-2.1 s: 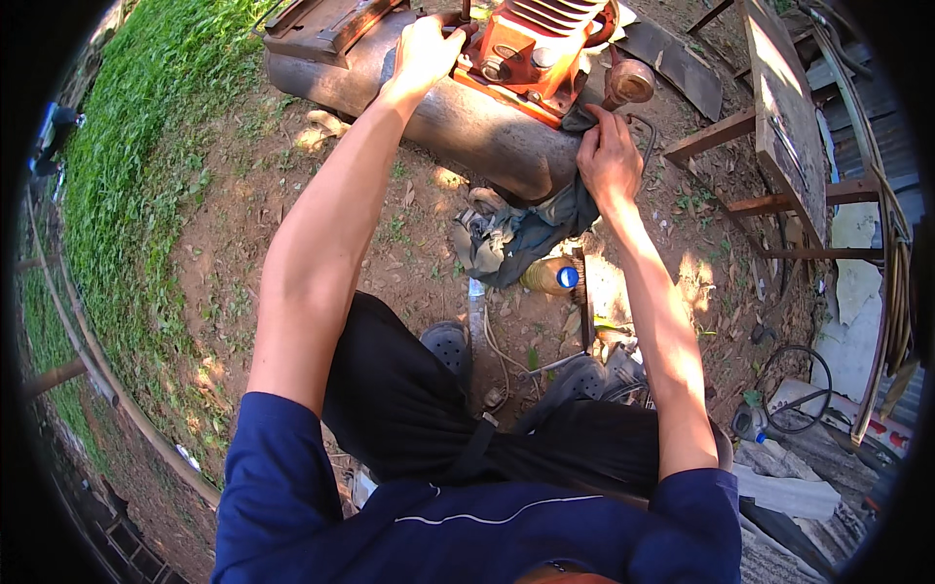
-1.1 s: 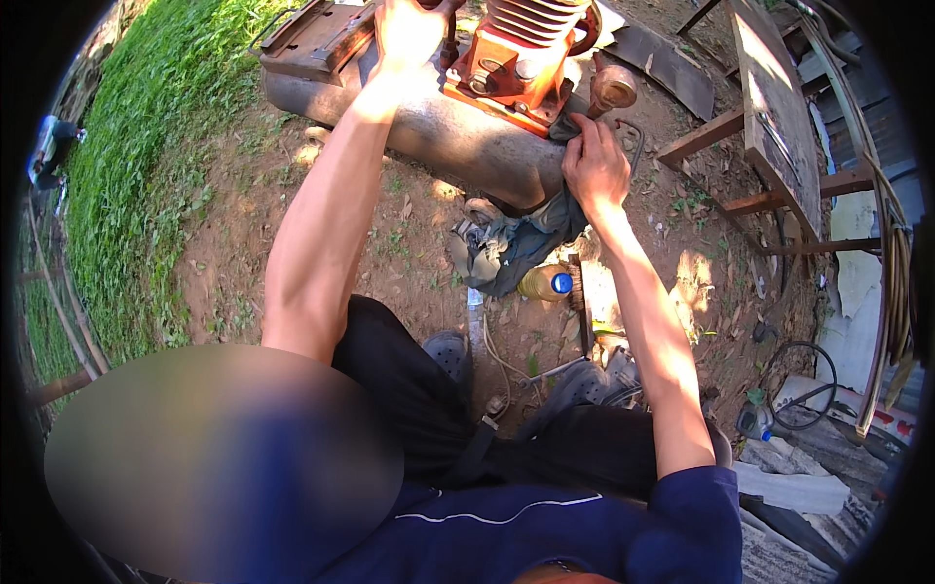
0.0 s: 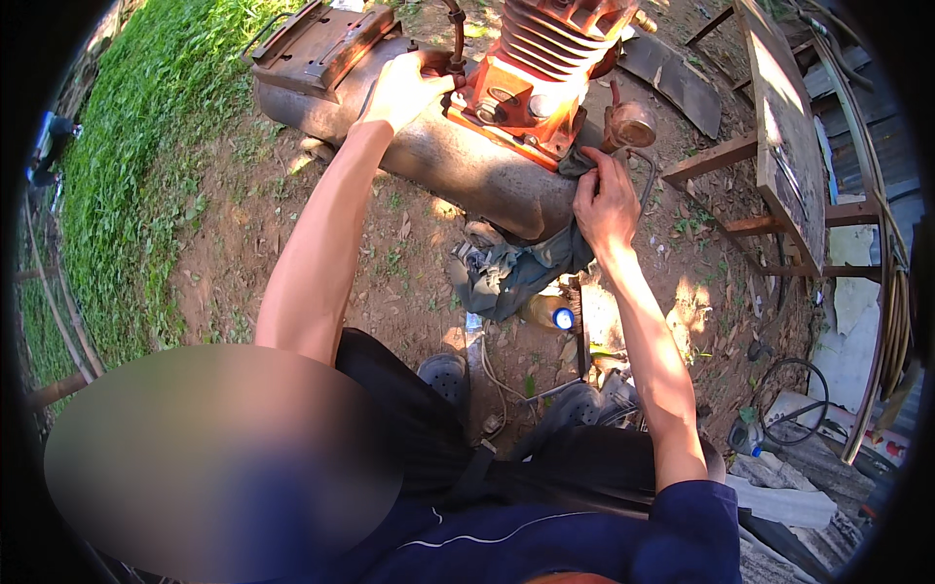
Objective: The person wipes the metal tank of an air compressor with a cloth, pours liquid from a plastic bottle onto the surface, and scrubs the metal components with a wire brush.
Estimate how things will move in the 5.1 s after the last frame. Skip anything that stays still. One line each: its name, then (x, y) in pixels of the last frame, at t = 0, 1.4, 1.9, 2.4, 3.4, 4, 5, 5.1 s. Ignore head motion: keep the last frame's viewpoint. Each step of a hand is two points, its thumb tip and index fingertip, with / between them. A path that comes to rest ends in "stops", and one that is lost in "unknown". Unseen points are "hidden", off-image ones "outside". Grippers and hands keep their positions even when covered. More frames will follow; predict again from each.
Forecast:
dark grey-green cloth: (523, 266) (509, 234) (512, 240) (510, 248) (517, 259) (512, 256) hidden hidden
left hand: (455, 75)/(452, 60) (461, 95)/(454, 79) (465, 76)/(449, 72) (446, 87)/(462, 70) (460, 83)/(461, 69) (458, 108)/(445, 117) unknown
right hand: (593, 171)/(589, 150) (581, 178)/(588, 155) (567, 175)/(572, 152) (572, 163)/(579, 134) (577, 155)/(581, 130) (546, 172)/(555, 153) unknown

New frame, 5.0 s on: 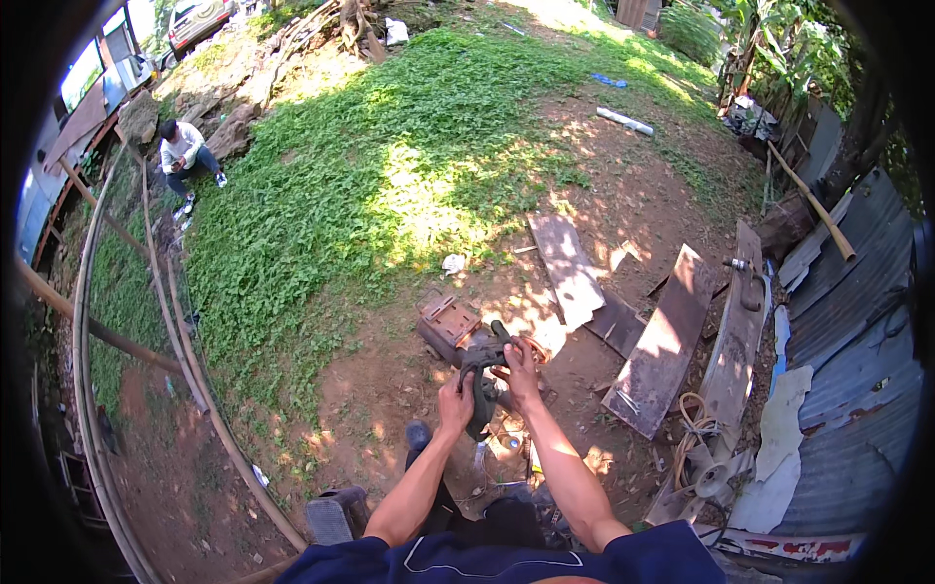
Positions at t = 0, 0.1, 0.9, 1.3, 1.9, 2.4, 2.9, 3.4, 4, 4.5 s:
dark grey-green cloth: (481, 377) (478, 375) (341, 273) (363, 231) (428, 169) (480, 145) (556, 184) (577, 272) (580, 369) (565, 398)
left hand: (471, 374)/(469, 375) (459, 359)/(462, 370) (306, 256)/(314, 279) (346, 212)/(351, 212) (436, 153)/(437, 158) (495, 139)/(499, 146) (563, 178)/(564, 187) (570, 260)/(591, 274) (584, 363)/(580, 362) (566, 430)/(569, 420)
right hand: (509, 344)/(508, 339) (492, 348)/(490, 346) (376, 267)/(373, 279) (382, 230)/(378, 243) (447, 170)/(446, 172) (487, 146)/(487, 147) (553, 174)/(563, 192) (564, 277)/(572, 286) (571, 372)/(572, 371) (535, 424)/(520, 426)

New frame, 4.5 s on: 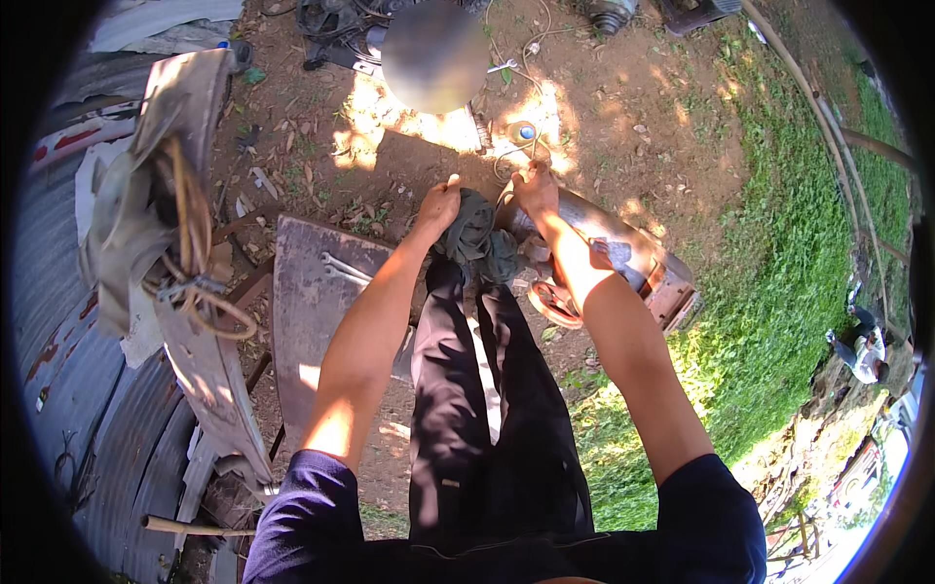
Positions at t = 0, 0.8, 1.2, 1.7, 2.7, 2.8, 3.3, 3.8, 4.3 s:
dark grey-green cloth: (475, 237) (476, 196) (469, 231) (484, 327) (505, 349) (507, 348) (526, 328) (520, 315) (528, 331)
plastic bottle with blue cap: (522, 134) (526, 130) (526, 153) (525, 319) (558, 344) (558, 341) (569, 326) (570, 324) (561, 297)
wooden-handled wire brush: (481, 131) (472, 114) (442, 178) (437, 303) (513, 328) (515, 330) (524, 312) (527, 305) (532, 315)
left hand: (454, 179)/(448, 197) (482, 141)/(473, 150) (458, 205)/(444, 213) (463, 322)/(456, 318) (529, 350)/(520, 346) (533, 351)/(525, 347) (538, 325)/(527, 326) (535, 327)/(523, 328) (539, 316)/(524, 312)
right hand: (513, 173)/(534, 163) (515, 140)/(534, 123) (512, 163)/(541, 139) (516, 337)/(541, 290) (552, 352)/(571, 326) (552, 350)/(570, 323) (567, 336)/(578, 309) (564, 336)/(565, 307) (554, 311)/(561, 280)

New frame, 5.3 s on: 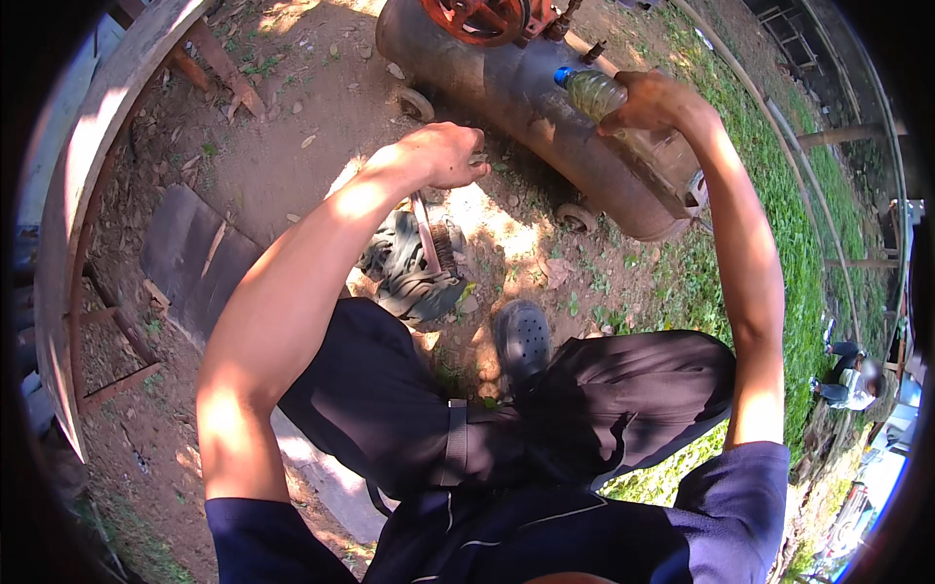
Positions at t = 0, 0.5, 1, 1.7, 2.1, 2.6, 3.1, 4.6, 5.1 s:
plastic bottle with blue cap: (621, 108) (643, 90) (610, 91) (662, 110) (658, 171) (620, 136) (556, 197) (623, 245) (623, 245)
wooden-handled wire brush: (431, 238) (431, 238) (431, 238) (431, 238) (431, 238) (431, 238) (431, 238) (434, 246) (447, 253)
left hand: (484, 174)/(471, 150) (485, 168)/(473, 144) (469, 166)/(454, 146) (487, 164)/(474, 140) (495, 169)/(482, 148) (491, 168)/(478, 142) (479, 182)/(462, 158) (429, 143)/(397, 156) (398, 108)/(404, 79)
right hand: (605, 130)/(622, 87) (639, 114)/(651, 82) (620, 100)/(640, 84) (635, 114)/(655, 96) (610, 142)/(620, 134) (584, 90)/(584, 114) (536, 194)/(555, 174) (419, 203)/(407, 195) (475, 239)/(465, 231)

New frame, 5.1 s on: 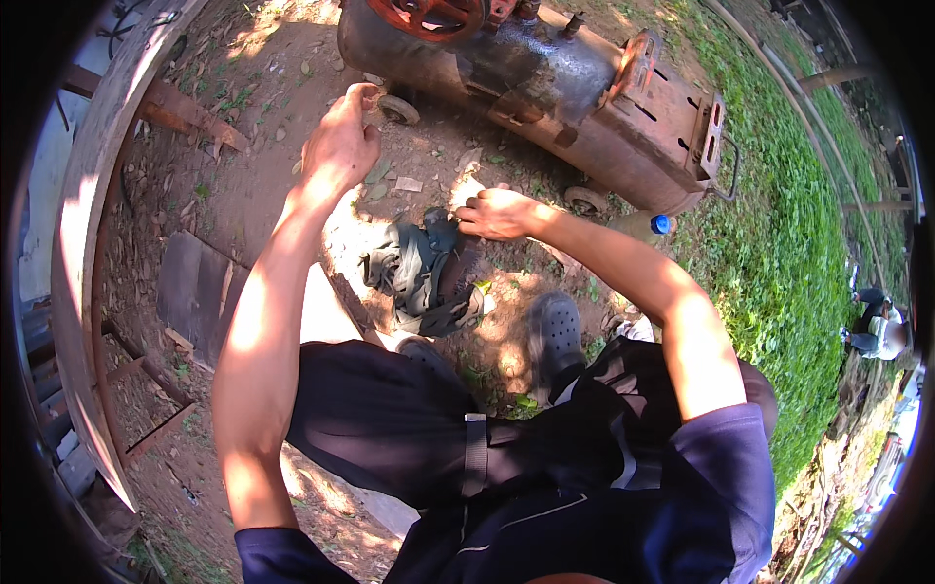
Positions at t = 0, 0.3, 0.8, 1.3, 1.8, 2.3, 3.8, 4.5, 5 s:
wooden-handled wire brush: (459, 257) (496, 178) (581, 49) (564, 80) (563, 102) (568, 73) (518, 64) (496, 57) (498, 47)
left hand: (379, 119)/(380, 87) (416, 47)/(394, 18) outside outside outside outside outside outside outside
right hand: (487, 235)/(476, 228) (527, 213)/(535, 173) (563, 108)/(586, 115) (559, 121)/(585, 128) (546, 152)/(573, 158) (547, 113)/(576, 124) (551, 103)/(573, 83) (527, 79)/(534, 58) (518, 107)/(529, 81)

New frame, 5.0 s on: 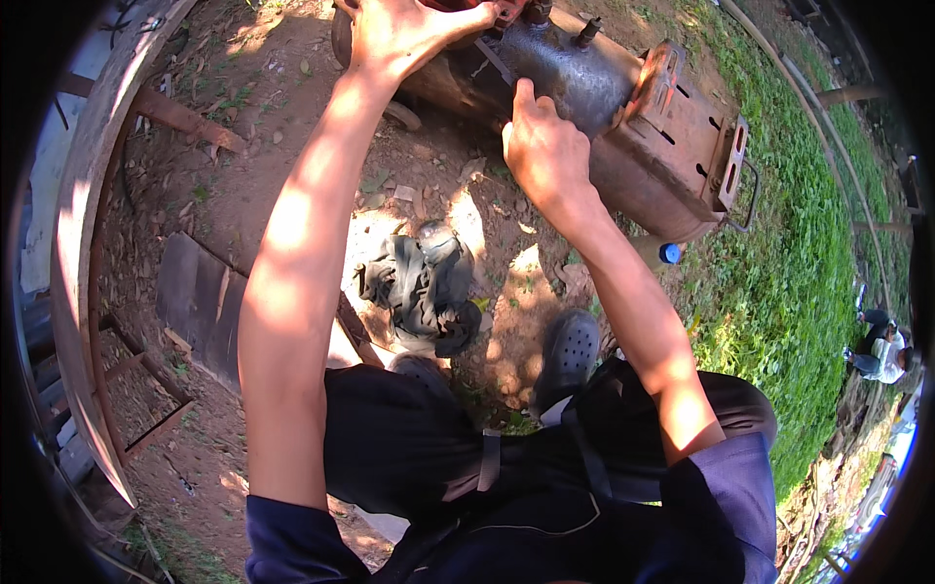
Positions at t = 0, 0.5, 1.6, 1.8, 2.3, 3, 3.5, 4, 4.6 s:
wooden-handled wire brush: (486, 66) (479, 86) (473, 66) (485, 64) (473, 53) (451, 60) (433, 57) (477, 64) (513, 79)
left hand: (481, 1)/outside outside (468, 10)/outside (467, 4)/outside (480, 10)/outside outside outside outside outside
right hand: (515, 123)/(528, 94) (517, 128)/(540, 107) (519, 93)/(529, 80) (525, 96)/(535, 82) (510, 74)/(515, 68) (508, 91)/(522, 76) (492, 74)/(495, 58) (524, 101)/(542, 78) (558, 122)/(580, 105)

